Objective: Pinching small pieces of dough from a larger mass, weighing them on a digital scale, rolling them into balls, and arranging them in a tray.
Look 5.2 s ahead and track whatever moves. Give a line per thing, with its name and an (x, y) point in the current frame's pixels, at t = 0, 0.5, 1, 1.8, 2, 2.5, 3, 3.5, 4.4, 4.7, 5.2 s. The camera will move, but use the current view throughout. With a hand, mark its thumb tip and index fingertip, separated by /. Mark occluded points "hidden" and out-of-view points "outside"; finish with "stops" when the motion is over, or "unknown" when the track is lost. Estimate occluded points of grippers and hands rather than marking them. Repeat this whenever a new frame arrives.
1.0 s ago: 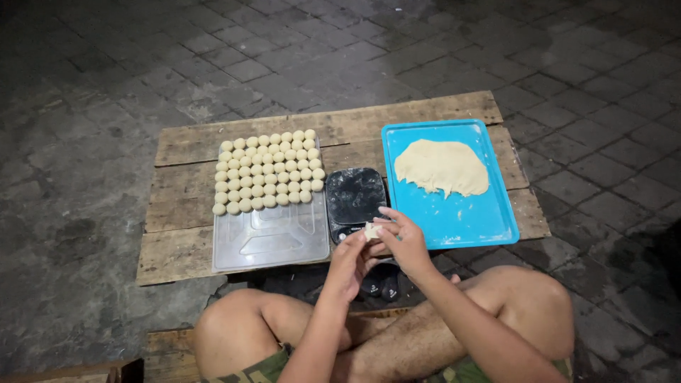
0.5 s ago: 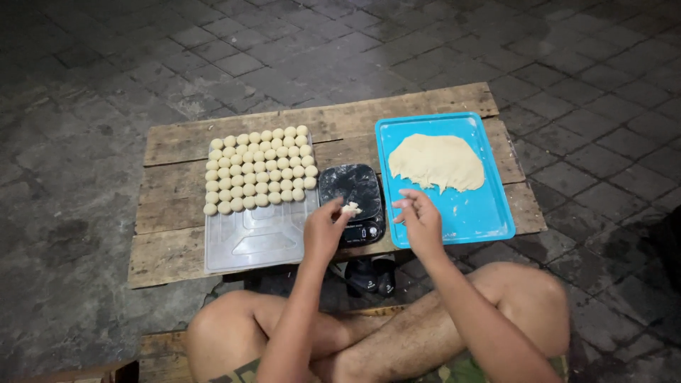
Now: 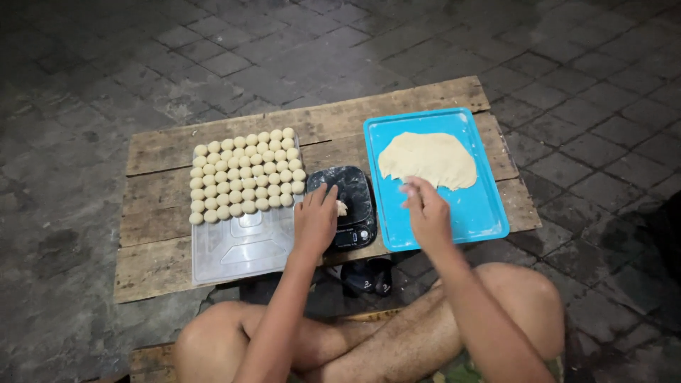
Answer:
tiny pinch of dough: hidden hidden hidden hidden hidden hidden (392, 188) (339, 207) hidden hidden hidden
left hand: (335, 208)/(336, 189) (384, 329)/(380, 333) (381, 319)/(376, 322) (381, 323)/(377, 317) (384, 322)/(377, 317) (400, 288)/(409, 259) (405, 298)/(411, 263) (401, 290)/(411, 269) (397, 296)/(408, 269) (404, 287)/(413, 272) (411, 281)/(407, 275)
right hand: (412, 192)/(407, 180) (441, 193)/(455, 170) (413, 194)/(421, 182) (414, 189)/(423, 197) (417, 188)/(422, 201) (414, 186)/(418, 193) (391, 191)/(394, 186) (338, 208)/(339, 210) (335, 203)/(344, 195) (382, 174)/(382, 170) (430, 201)/(438, 195)

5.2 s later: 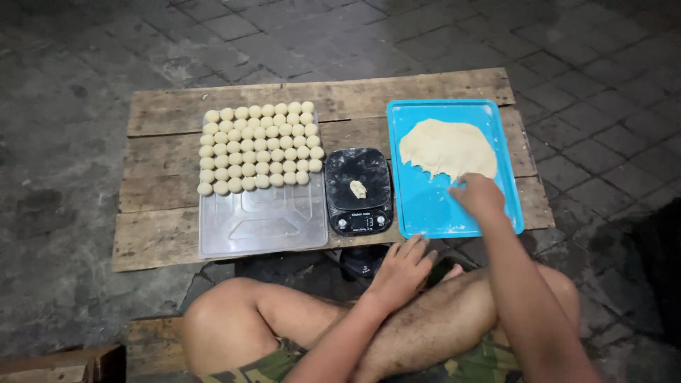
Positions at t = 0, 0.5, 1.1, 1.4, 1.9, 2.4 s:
tiny pinch of dough: hidden hidden (427, 160) (371, 185) hidden hidden
left hand: (433, 268)/(429, 262) (423, 269)/(430, 256) (423, 272)/(427, 260) (422, 270)/(426, 259) (420, 273)/(426, 260) (424, 275)/(429, 260)
right hand: (452, 189)/(460, 184) (433, 180)/(441, 175) (426, 164)/(428, 159) (377, 178)/(373, 180) (365, 175)/(370, 168) (371, 190)/(346, 181)

